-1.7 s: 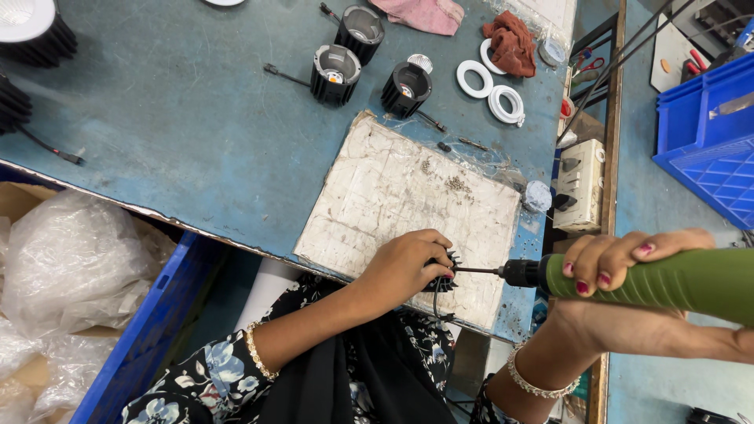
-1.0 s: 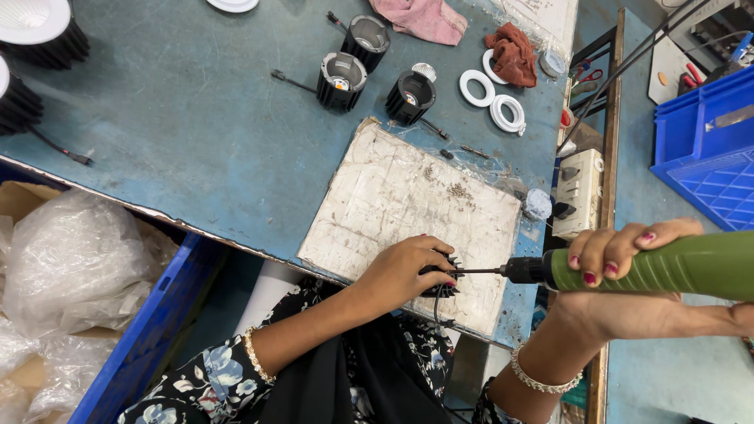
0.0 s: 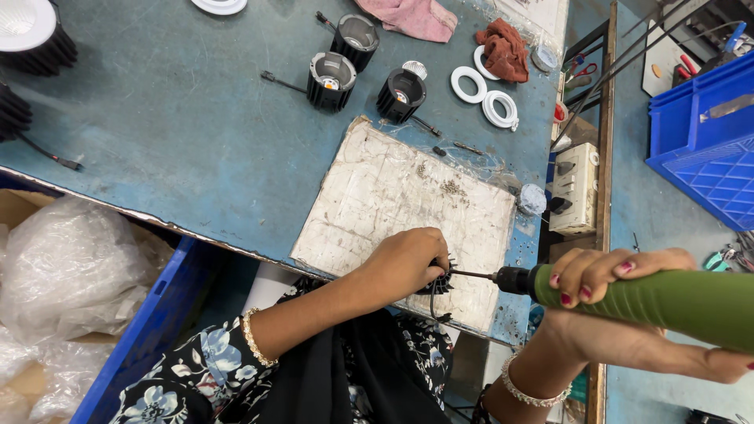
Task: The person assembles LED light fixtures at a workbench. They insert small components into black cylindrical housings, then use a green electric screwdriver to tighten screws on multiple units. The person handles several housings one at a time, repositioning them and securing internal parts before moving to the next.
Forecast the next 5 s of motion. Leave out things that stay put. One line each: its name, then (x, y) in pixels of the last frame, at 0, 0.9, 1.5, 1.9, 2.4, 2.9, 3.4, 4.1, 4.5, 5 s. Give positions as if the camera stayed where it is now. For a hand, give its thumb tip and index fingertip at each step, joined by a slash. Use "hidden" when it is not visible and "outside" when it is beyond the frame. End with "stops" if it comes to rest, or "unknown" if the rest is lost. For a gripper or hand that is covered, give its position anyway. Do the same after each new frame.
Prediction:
green electric screwdriver: (642, 297) (654, 295) (664, 294) (666, 294) (666, 297) (665, 292) stops
left hand: (440, 274)/(438, 269) (444, 276)/(446, 266) (462, 279)/(464, 271) (455, 274)/(454, 271) (456, 283)/(452, 279) (456, 283)/(452, 280) (447, 274)/(451, 260) (446, 263)/(450, 259) (436, 269)/(450, 267) (442, 275)/(440, 266)
right hand: (729, 380)/(615, 295) outside/(653, 291) outside/(676, 293) outside/(673, 289) outside/(671, 294) outside/(657, 290) outside/(681, 294) outside/(670, 294) outside/(662, 293) outside/(658, 293)

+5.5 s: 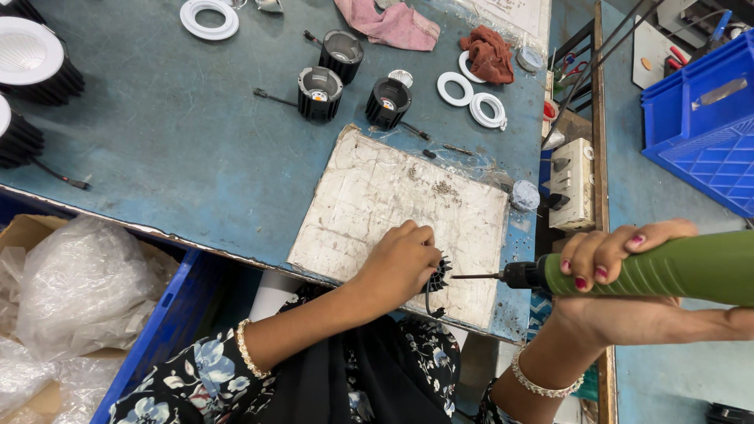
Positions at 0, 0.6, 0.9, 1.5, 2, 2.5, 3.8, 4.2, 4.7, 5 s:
green electric screwdriver: (646, 270) (629, 279) (626, 276) (613, 253) (631, 243) (631, 246) (633, 242) (637, 240) (639, 260) (637, 253)
right hand: (753, 340)/(626, 272) (710, 351)/(588, 266) (713, 356)/(580, 272) (663, 322)/(552, 245) (711, 307)/(562, 246) (697, 313)/(558, 248) (676, 309)/(548, 236) (677, 307)/(547, 232) (690, 323)/(558, 241) (682, 316)/(553, 239)

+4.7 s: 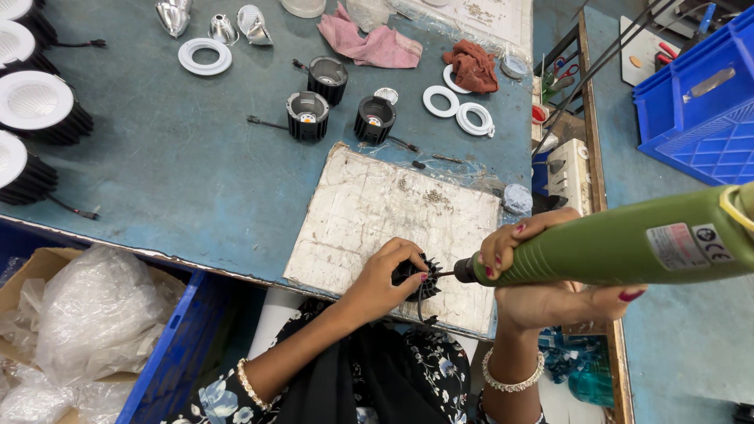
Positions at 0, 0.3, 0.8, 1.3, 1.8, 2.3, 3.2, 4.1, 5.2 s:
green electric screwdriver: (601, 247) (599, 240) (592, 230) (615, 231) (671, 259) (685, 265) (645, 270) (686, 272) (643, 289)
left hand: (423, 279)/(421, 269) (424, 277)/(419, 271) (424, 275)/(419, 270) (424, 273)/(420, 269) (440, 215)/(438, 212) (447, 213)/(448, 209) (440, 199)/(440, 200) (443, 251)/(441, 265) (427, 303)/(427, 293)
right hand: (645, 303)/(530, 236) (637, 296)/(525, 234) (630, 287)/(513, 231) (706, 301)/(558, 240) outside/(610, 263) outside/(602, 261) (729, 318)/(585, 271) outside/(634, 282) outside/(630, 279)

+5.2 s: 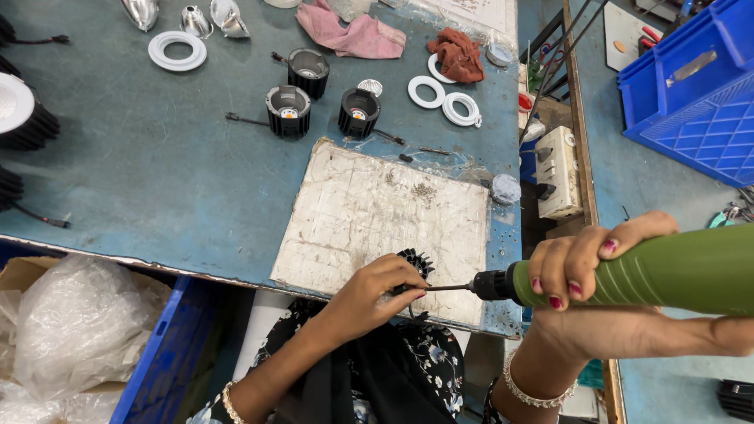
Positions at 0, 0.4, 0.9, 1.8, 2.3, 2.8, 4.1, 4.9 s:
green electric screwdriver: (630, 274) (592, 250) (557, 233) (555, 226) (551, 228) (521, 223) (562, 234) (552, 240)
left hand: (422, 297)/(421, 288) (413, 275)/(415, 269) (391, 269)/(411, 264) (405, 297)/(408, 262) (405, 298)/(406, 259) (409, 298)/(406, 236) stops
right hand: (743, 348)/(617, 265) (680, 322)/(561, 249) (645, 289)/(544, 232) (653, 268)/(545, 217) (651, 280)/(543, 216) (600, 259)/(517, 216) (667, 294)/(557, 224) (663, 299)/(543, 229)

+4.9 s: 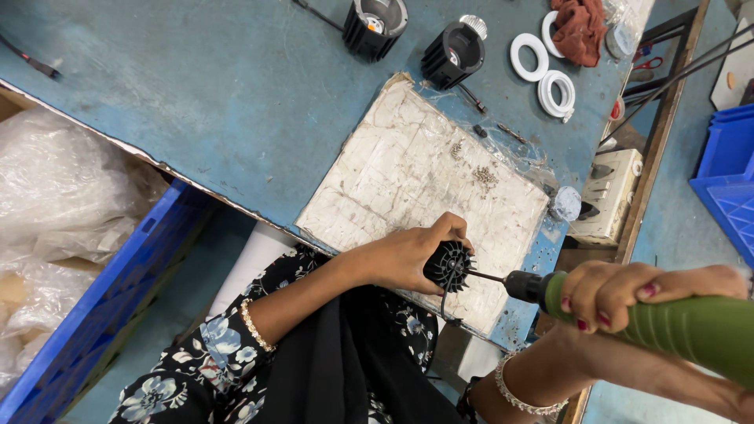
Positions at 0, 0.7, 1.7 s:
green electric screwdriver: (648, 318) (653, 299) (632, 275)
right hand: outside/(648, 304) outside/(659, 297) outside/(629, 273)

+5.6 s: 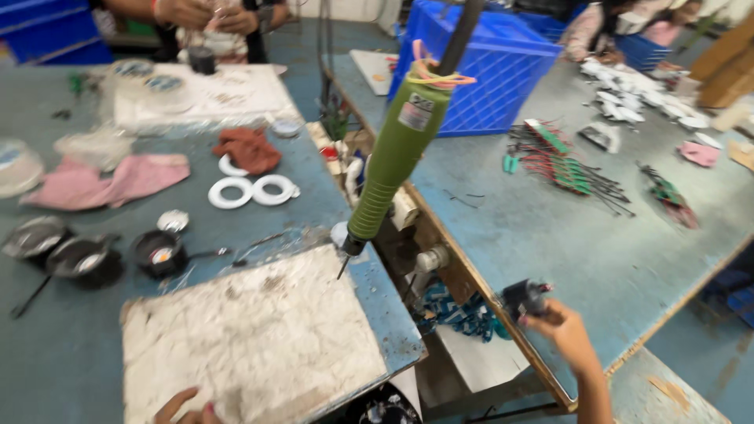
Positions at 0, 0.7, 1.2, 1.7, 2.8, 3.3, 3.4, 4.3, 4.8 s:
black finned light housing: (524, 302) (318, 413) (324, 407) (315, 404) (297, 387) (305, 387) (306, 386) (305, 388) (289, 376)
small white and yellow LED chip: hidden hidden hidden (320, 398) (305, 368) (315, 364) (316, 365) (302, 373) (299, 371)
left hand: (239, 405)/(228, 387) outside/(308, 384) (333, 423)/(306, 374) (339, 423)/(301, 375) (302, 383)/(283, 360) (305, 384)/(309, 369) (306, 385)/(310, 372) (292, 383)/(293, 379) (289, 378)/(291, 378)
right hand: (525, 319)/(527, 306) outside/(333, 366) outside/(329, 408) (333, 403)/(329, 391) (319, 375)/(316, 368) (323, 366)/(320, 364) (323, 370)/(321, 368) outside/(309, 351) (307, 391)/(298, 359)

